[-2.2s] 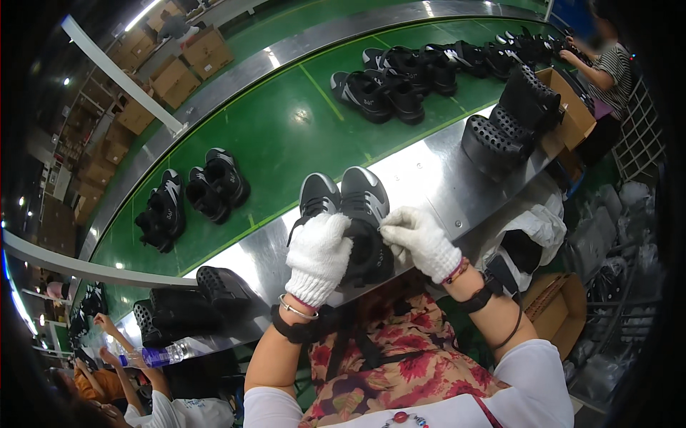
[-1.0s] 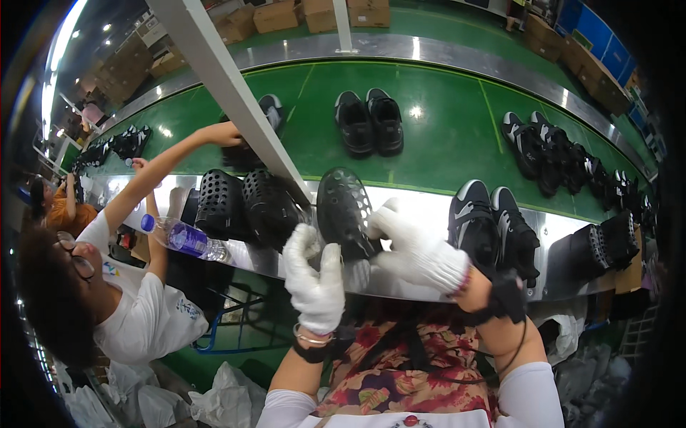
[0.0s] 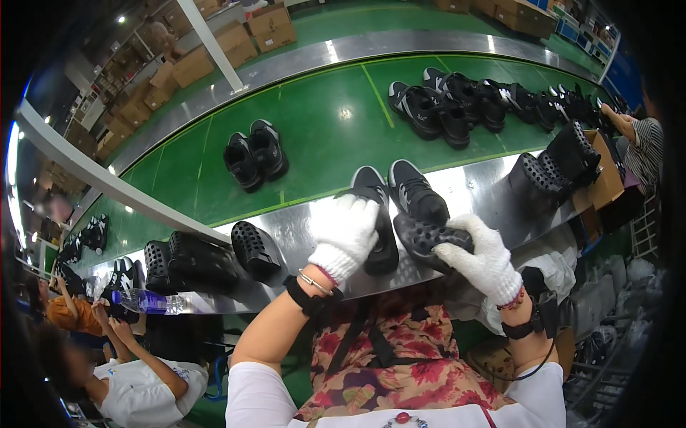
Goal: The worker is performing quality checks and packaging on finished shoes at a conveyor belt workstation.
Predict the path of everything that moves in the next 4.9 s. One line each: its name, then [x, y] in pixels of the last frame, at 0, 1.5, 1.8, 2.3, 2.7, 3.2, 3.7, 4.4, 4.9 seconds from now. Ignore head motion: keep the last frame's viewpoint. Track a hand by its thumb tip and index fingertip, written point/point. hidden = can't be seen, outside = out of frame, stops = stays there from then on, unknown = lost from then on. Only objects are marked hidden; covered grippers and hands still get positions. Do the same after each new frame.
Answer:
black and gray sneaker: [374, 217] [338, 236] [338, 234] [340, 221] [288, 154] stops
black and gray sneaker: [418, 198] [418, 198] [418, 198] [404, 197] [317, 139] stops
black and gray sneaker: [414, 109] [414, 109] [414, 109] [414, 109] [414, 109] [388, 113] [359, 214] [367, 206] [363, 198]
black and gray sneaker: [449, 118] [449, 118] [449, 118] [449, 118] [449, 118] [422, 108] [430, 208] stops
black perforated shoe insert: hidden hidden hidden hidden hidden hidden [549, 180] [541, 182] [402, 235]
left hand: [370, 233]/[371, 214] [315, 255]/[302, 240] [333, 248]/[329, 240] [343, 237]/[321, 218] [288, 166]/[267, 167] [346, 209]/[332, 190] [351, 238]/[337, 211] [408, 270]/[406, 239] [403, 225]/[383, 182]
right hand: [442, 253]/[450, 229] [361, 219]/[353, 212] [359, 220]/[354, 212] [415, 238]/[418, 222] [355, 144]/[351, 127] [400, 127]/[401, 123] [458, 231]/[454, 214] [563, 205]/[553, 192] [430, 281]/[434, 240]

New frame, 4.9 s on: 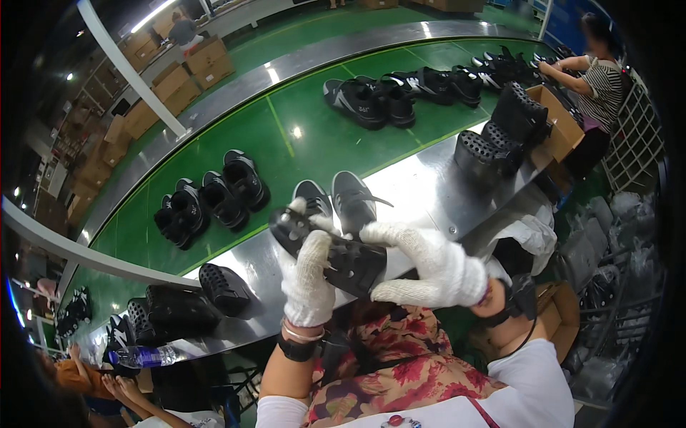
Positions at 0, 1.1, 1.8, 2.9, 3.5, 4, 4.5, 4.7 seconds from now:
black and gray sneaker: [312, 207] [312, 207] [312, 207] [312, 207] [312, 207] [312, 207] [314, 234] [308, 236]
black and gray sneaker: [355, 207] [364, 230] [359, 238] [371, 206] stops
black perforated shoe insert: [224, 288] [224, 288] [224, 288] [219, 290] [226, 324] [299, 288] [401, 243] [361, 268]
left hand: [335, 241]/[313, 201] [363, 223]/[361, 214] [339, 252]/[340, 235] [232, 315]/[205, 302] [197, 341]/[189, 297] [282, 285]/[265, 256] [315, 252]/[307, 229] [316, 246]/[307, 229]
right hand: [378, 288]/[368, 248] [371, 250]/[379, 216] [375, 214]/[371, 212] [270, 285]/[256, 273] [260, 334]/[240, 321] [319, 321]/[304, 269] [408, 255]/[411, 228] [371, 271]/[377, 243]

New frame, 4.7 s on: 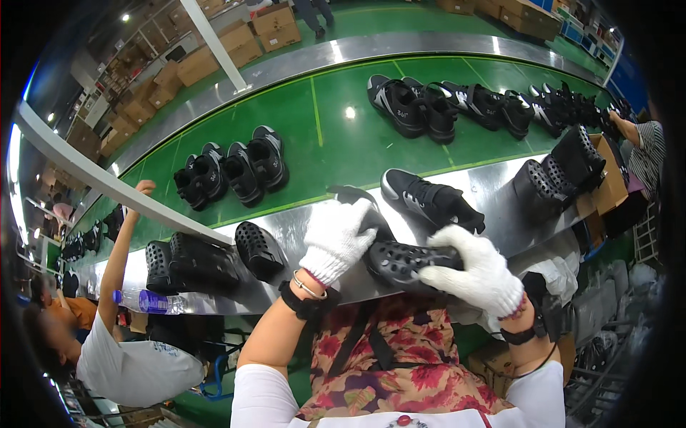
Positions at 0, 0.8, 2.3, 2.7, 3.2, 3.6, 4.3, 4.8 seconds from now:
black and gray sneaker: [362, 219] [354, 224] [345, 190] [295, 150] stops
black and gray sneaker: [432, 203] [432, 203] [382, 177] [326, 140] stops
black and gray sneaker: [397, 105] [397, 105] [397, 105] [397, 105] [380, 154] [384, 223] [401, 211] [426, 235]
black and gray sneaker: [435, 110] [435, 110] [435, 110] [411, 103] [418, 142] [447, 219] stops
black perforated shoe insert: hidden hidden hidden hidden hidden [607, 153] [594, 150] [488, 191]
left hand: [369, 231]/[365, 213] [369, 239]/[371, 225] [343, 197]/[327, 178] [331, 213]/[308, 193] [351, 217]/[333, 196] [359, 246]/[344, 218] [396, 273]/[395, 247] [465, 187]/[418, 129]
right hand: [426, 271]/[435, 244] [373, 242]/[376, 217] [399, 205]/[393, 188] [409, 129]/[408, 100] [398, 163]/[402, 164] [537, 216]/[537, 207] [604, 167]/[598, 156] [507, 232]/[501, 222]

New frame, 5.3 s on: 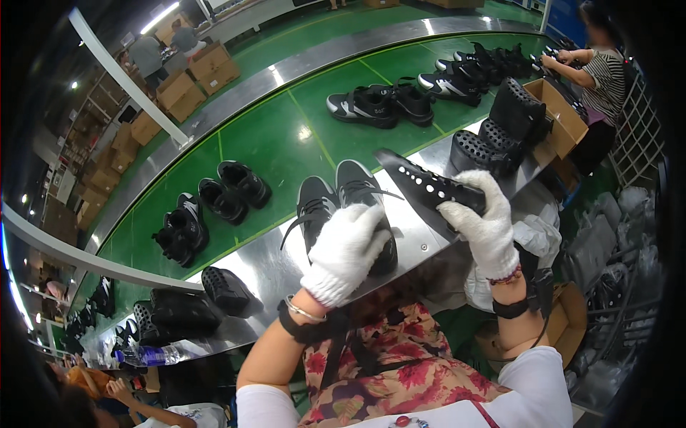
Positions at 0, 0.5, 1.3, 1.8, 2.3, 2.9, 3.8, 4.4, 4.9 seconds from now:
black and gray sneaker: [316, 214] [316, 214] [316, 214] [316, 214] [316, 214] [316, 214] [316, 214] [316, 214] [309, 248]
black and gray sneaker: [367, 214] [367, 212] [366, 211] [352, 211] [351, 221] [351, 219] [348, 211] [329, 221] [340, 213]
black perforated shoe insert: [429, 193] [406, 232] hidden hidden hidden hidden hidden hidden hidden
left hand: [385, 234]/[380, 207] [359, 185]/[352, 192] [355, 197]/[349, 190] [356, 210]/[358, 199] [330, 227]/[332, 209] [334, 223]/[328, 213] [353, 224]/[349, 205] [244, 299]/[230, 285] [305, 285]/[286, 269]
right hand: [440, 209]/[448, 187] [421, 237]/[426, 215] [367, 235]/[382, 201] [356, 204]/[355, 193] [356, 176]/[352, 174] [372, 214]/[366, 215] [381, 209]/[370, 189] [339, 202]/[333, 194] [528, 152]/[518, 136]

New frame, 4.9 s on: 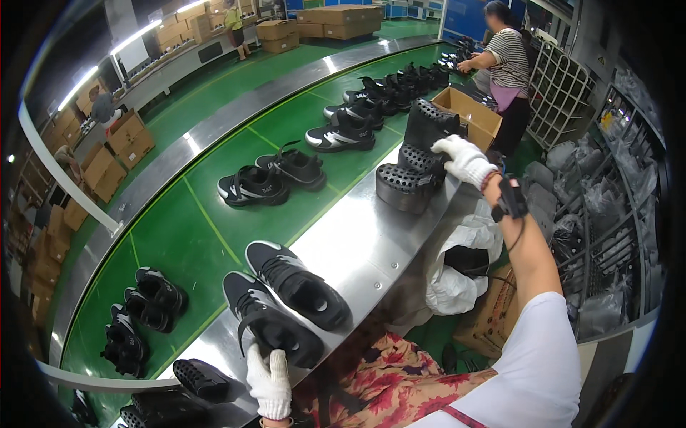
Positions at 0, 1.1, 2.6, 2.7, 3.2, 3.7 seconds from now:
black and gray sneaker: [272, 320] [248, 311] [261, 330] [252, 320] [256, 326] [260, 328]
black perforated shoe insert: [422, 159] [251, 354] hidden hidden hidden hidden
left hand: [280, 354]/[255, 343] [250, 354]/[218, 320] [256, 324]/[248, 314] [264, 326]/[256, 316] [270, 342]/[255, 324] [271, 358]/[256, 345]
right hand: [450, 162]/[436, 150] [319, 372]/[282, 337] [276, 345]/[281, 303] [274, 331]/[277, 302] [265, 312]/[258, 307] [265, 318]/[257, 309]

